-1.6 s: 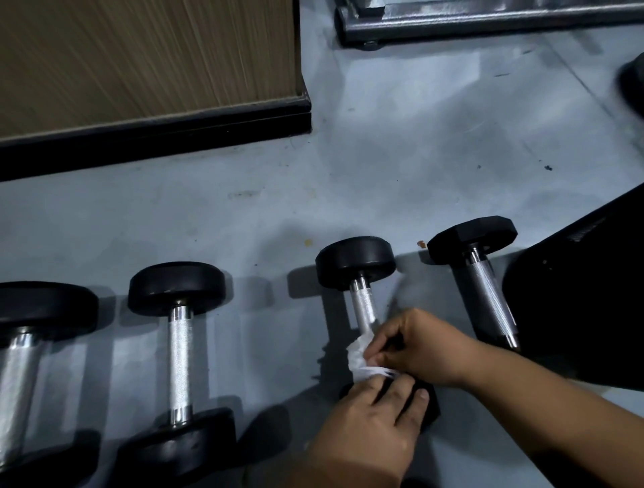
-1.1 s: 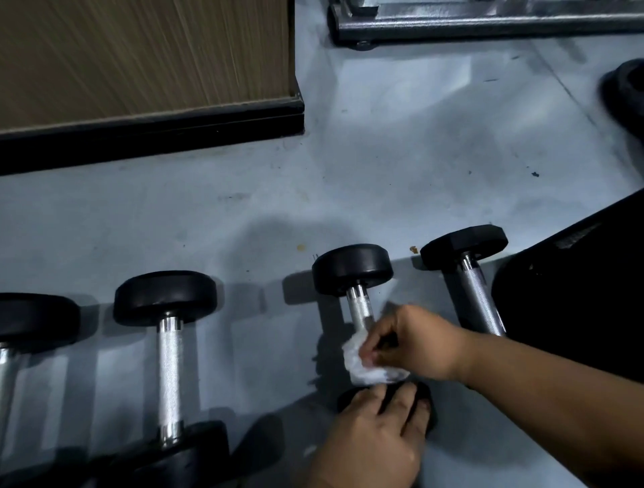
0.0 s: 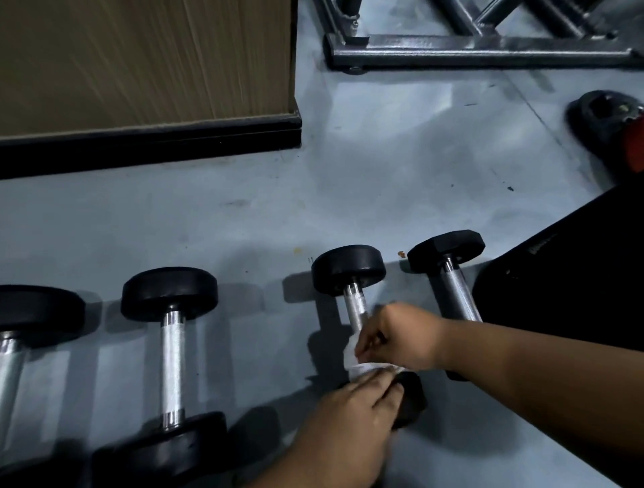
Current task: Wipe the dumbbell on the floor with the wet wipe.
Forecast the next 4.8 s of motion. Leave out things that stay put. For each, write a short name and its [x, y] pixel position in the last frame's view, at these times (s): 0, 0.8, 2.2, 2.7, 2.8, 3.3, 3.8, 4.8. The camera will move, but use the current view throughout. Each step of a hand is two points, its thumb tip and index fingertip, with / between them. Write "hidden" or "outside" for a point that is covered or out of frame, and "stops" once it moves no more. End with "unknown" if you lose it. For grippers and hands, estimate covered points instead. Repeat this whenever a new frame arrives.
white wet wipe: [360, 362] [360, 325] [373, 325] [369, 320] [374, 327] [370, 310] [379, 306] [379, 312]
small round black dumbbell with chrome handle: [361, 325] [371, 326] [379, 325] [384, 324] [385, 324] [386, 324] [393, 322] [393, 321]
left hand: [395, 429]/[405, 396] [411, 412]/[417, 391] [412, 408]/[423, 416] [405, 435]/[413, 409] [405, 441]/[413, 410] [420, 409]/[439, 364] [436, 405]/[455, 362] [444, 402]/[457, 359]
right hand: [365, 353]/[358, 352] [366, 324]/[361, 328] [373, 319]/[370, 319] [374, 311]/[370, 311] [377, 323]/[374, 324] [376, 303]/[372, 306] [383, 301]/[378, 302] [387, 301]/[381, 307]

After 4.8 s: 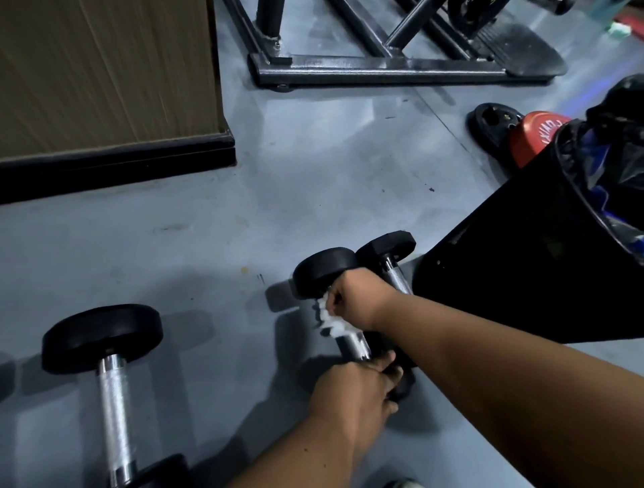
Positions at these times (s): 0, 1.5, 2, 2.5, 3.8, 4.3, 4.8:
white wet wipe: [331, 318] [356, 353] [203, 421] outside [73, 445] [80, 410] [85, 386]
small round black dumbbell with chrome handle: [116, 416] [116, 416] [116, 416] [116, 416] hidden hidden [147, 403]
left hand: [397, 391]/[404, 349] [334, 447]/[361, 395] outside outside unknown
right hand: [337, 306]/[332, 313] [365, 342]/[363, 351] [200, 407]/[185, 393] outside [93, 439]/[99, 442] [117, 402]/[100, 423] [121, 366]/[108, 382]

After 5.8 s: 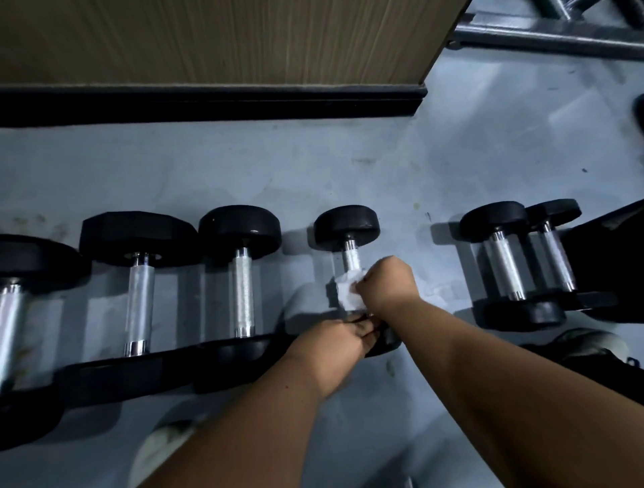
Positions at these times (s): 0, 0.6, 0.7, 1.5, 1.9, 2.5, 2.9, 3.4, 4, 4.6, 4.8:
white wet wipe: [349, 291] [354, 275] [348, 257] [356, 293] [355, 278] [359, 268] [367, 276] [371, 268] [366, 263] [366, 265] [367, 290]
small round black dumbbell with chrome handle: [353, 280] [361, 277] [361, 278] [360, 273] [364, 277] [362, 278] [364, 275] [367, 278] [362, 279] stops
left hand: [350, 346]/[378, 325] [375, 339]/[397, 323] [369, 348]/[393, 327] [376, 368]/[404, 343] [365, 354]/[395, 330] [370, 305]/[385, 300] [360, 275]/[362, 276] [361, 277]/[369, 266] [354, 275]/[361, 266] [358, 279]/[362, 271] [358, 306]/[368, 297]
right hand: [365, 275]/[369, 282] [368, 261]/[377, 267] [361, 247]/[368, 253] [363, 293]/[363, 289] [360, 276]/[361, 273] [374, 277]/[365, 265] [352, 315]/[375, 303] [359, 315]/[388, 312] [342, 324]/[373, 307] [347, 322]/[365, 316] [345, 323]/[363, 317]

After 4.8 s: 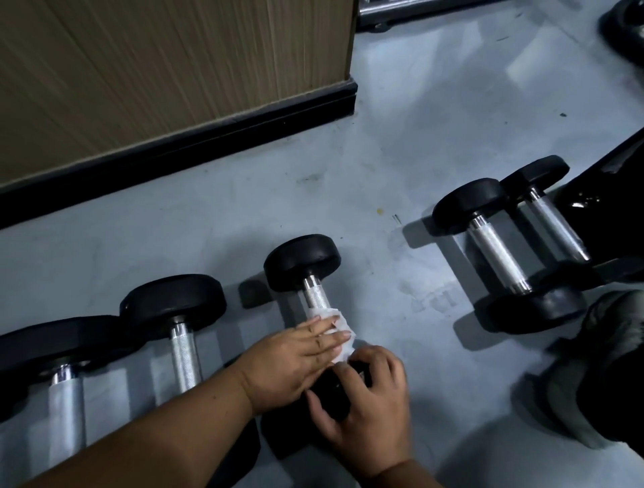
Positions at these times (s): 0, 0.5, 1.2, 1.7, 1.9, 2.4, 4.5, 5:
white wet wipe: [336, 333] [344, 336] [337, 294] [343, 306] [350, 313] [343, 297] [356, 324] [353, 323]
small round black dumbbell with chrome handle: [322, 321] [327, 320] [334, 319] [338, 318] [341, 318] [345, 319] stops
left hand: [328, 356]/[341, 340] [324, 366]/[339, 349] [330, 310]/[333, 295] [334, 323]/[341, 305] [341, 331]/[348, 312] [336, 327]/[346, 304] [352, 346]/[367, 327] [349, 340]/[362, 318]
right hand: [314, 386]/[336, 370] [318, 384]/[340, 365] [328, 382]/[352, 363] [334, 379]/[355, 359] [343, 375]/[359, 358] [351, 371]/[367, 355] [340, 383]/[351, 369] [346, 371]/[361, 351]

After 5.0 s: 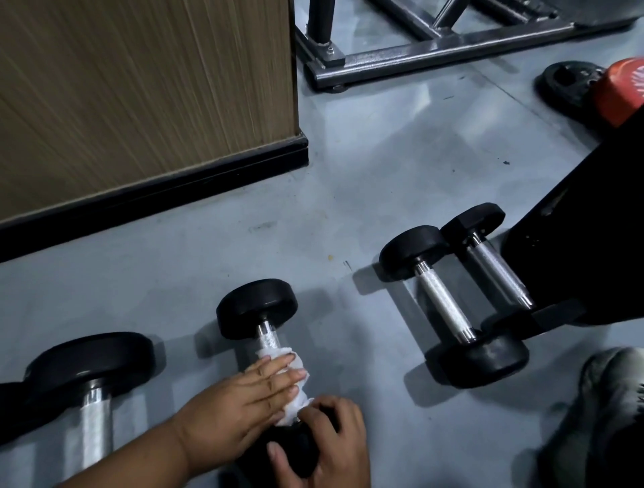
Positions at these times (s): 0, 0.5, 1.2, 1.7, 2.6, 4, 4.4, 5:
white wet wipe: [288, 382] [290, 381] [292, 366] [285, 358] [294, 358] [309, 356] [320, 342] [327, 356]
small round black dumbbell with chrome handle: [278, 372] [277, 374] [283, 372] [278, 373] [285, 368] [302, 364] [316, 358] [317, 355]
left hand: [282, 402]/[299, 376] [285, 402]/[304, 377] [288, 394]/[304, 366] [279, 382]/[291, 355] [285, 382]/[298, 356] [305, 371]/[316, 351] [325, 365]/[331, 348] [325, 380]/[339, 362]
right hand: [267, 443]/[292, 416] [275, 435]/[298, 420] [285, 427]/[301, 412] [260, 444]/[288, 436] [271, 437]/[297, 430] [306, 417]/[323, 412] [311, 415]/[323, 419] [314, 414]/[327, 415]

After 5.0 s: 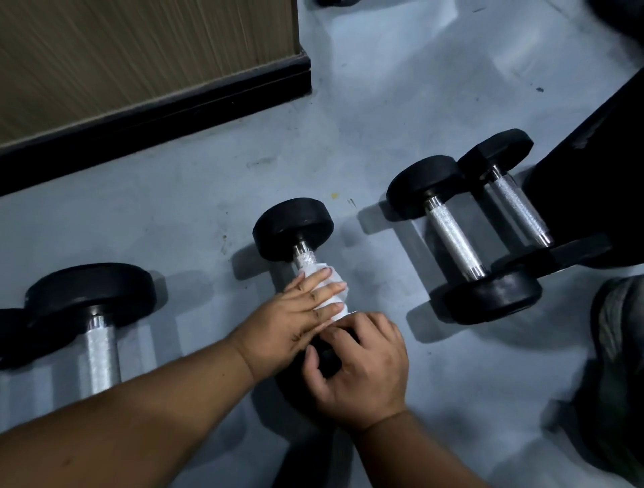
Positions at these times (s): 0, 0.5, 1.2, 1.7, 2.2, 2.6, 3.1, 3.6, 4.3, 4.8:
white wet wipe: [327, 290] [324, 286] [325, 293] [330, 288] [327, 291] [329, 291] [335, 295] [337, 293] [336, 260] [345, 265]
small round black dumbbell with chrome handle: [317, 288] [315, 289] [315, 291] [320, 290] [319, 288] [317, 287] [322, 286] [326, 285] [337, 282] [343, 282]
left hand: [324, 313]/[339, 296] [324, 307]/[335, 289] [324, 313]/[332, 295] [323, 303]/[335, 288] [322, 304]/[333, 288] [329, 312]/[341, 297] [327, 322]/[344, 303] [335, 311]/[348, 293] [329, 277]/[334, 255] [339, 278]/[346, 261]
right hand: [313, 342]/[326, 344] [309, 341]/[324, 344] [313, 341]/[328, 343] [319, 339]/[335, 342] [317, 340]/[333, 344] [320, 339]/[333, 342] [329, 337]/[337, 335] [344, 330]/[346, 328] [363, 325]/[360, 321] [374, 321]/[369, 319]

